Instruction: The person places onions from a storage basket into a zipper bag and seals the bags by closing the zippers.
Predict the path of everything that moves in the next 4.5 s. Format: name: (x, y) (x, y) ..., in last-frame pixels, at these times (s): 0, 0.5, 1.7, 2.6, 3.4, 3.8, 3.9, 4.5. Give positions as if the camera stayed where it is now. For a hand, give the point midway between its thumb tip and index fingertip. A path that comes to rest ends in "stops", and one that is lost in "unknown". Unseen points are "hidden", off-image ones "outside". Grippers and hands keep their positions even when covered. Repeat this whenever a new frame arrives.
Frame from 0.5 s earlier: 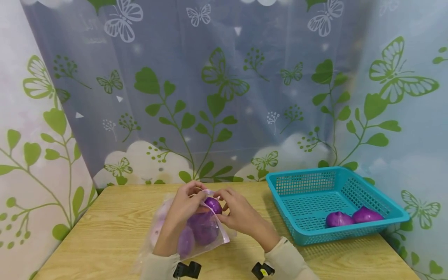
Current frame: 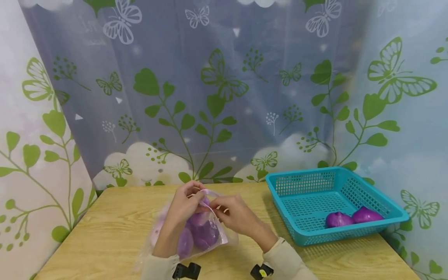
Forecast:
purple onion: (339, 221) (339, 221) (339, 221) (334, 221) (327, 222) stops
right hand: (212, 206) (220, 200) (310, 193) (323, 207) (315, 209) stops

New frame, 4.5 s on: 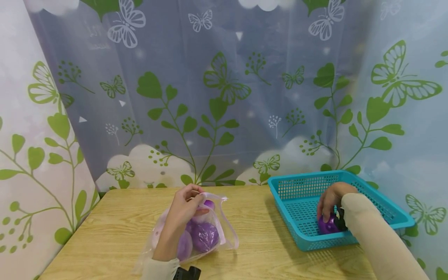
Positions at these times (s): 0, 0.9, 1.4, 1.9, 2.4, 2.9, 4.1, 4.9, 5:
purple onion: (329, 225) (313, 200) (295, 194) (284, 191) (273, 195) (258, 201) (233, 208) (224, 219) (222, 220)
right hand: (317, 214) (299, 191) (284, 186) (275, 183) (264, 187) (251, 192) (228, 199) (218, 207) (219, 208)

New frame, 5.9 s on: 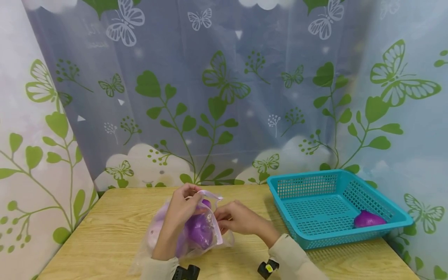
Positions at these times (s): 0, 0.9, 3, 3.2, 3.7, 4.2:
purple onion: (368, 221) (368, 221) hidden (358, 222) (345, 223) (332, 219)

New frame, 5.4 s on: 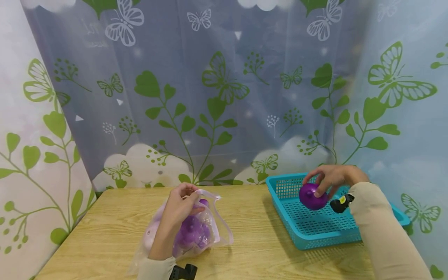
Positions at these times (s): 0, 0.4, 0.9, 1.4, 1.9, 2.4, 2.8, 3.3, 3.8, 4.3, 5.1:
purple onion: (314, 197) (305, 193) (292, 193) (283, 193) (275, 194) (267, 196) (262, 198) (254, 201) (246, 205) (234, 211) (224, 222)
right hand: (304, 188) (297, 185) (285, 186) (277, 186) (270, 187) (262, 189) (257, 192) (250, 195) (242, 198) (232, 204) (221, 216)

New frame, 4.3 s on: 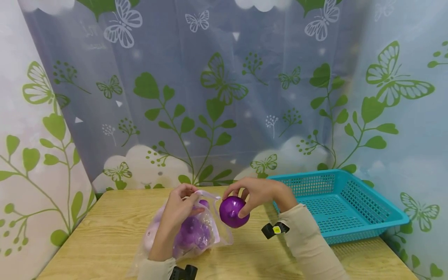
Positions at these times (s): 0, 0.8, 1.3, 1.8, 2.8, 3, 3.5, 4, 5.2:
clear zipper bag: (188, 231) (188, 231) (188, 231) (188, 230) (196, 227) (197, 227) (203, 223) (207, 212) (217, 208)
purple onion: (234, 212) (224, 222) (220, 223) (220, 229) (220, 236) (221, 235) (218, 236) (215, 215) (218, 191)
left hand: (202, 190) (202, 191) (203, 191) (202, 190) (201, 187) (201, 187) (198, 182) (190, 178) (190, 180)
right hand: (231, 205) (220, 216) (217, 217) (218, 219) (225, 211) (228, 199) (226, 190) (237, 177) (249, 170)

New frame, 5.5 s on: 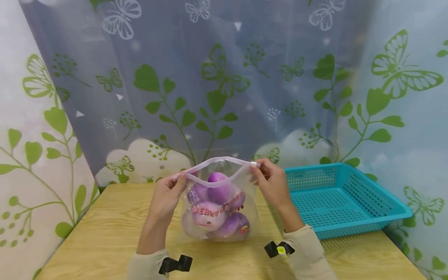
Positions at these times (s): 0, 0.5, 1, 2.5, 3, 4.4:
clear zipper bag: (218, 202) (215, 200) (213, 207) (213, 212) (219, 212) (220, 209)
purple onion: (220, 187) (219, 179) (219, 196) (223, 203) (226, 205) (234, 200)
left hand: (191, 174) (183, 168) (202, 179) (224, 167) (244, 173) (205, 175)
right hand: (249, 166) (254, 165) (237, 178) (246, 173) (250, 174) (263, 169)

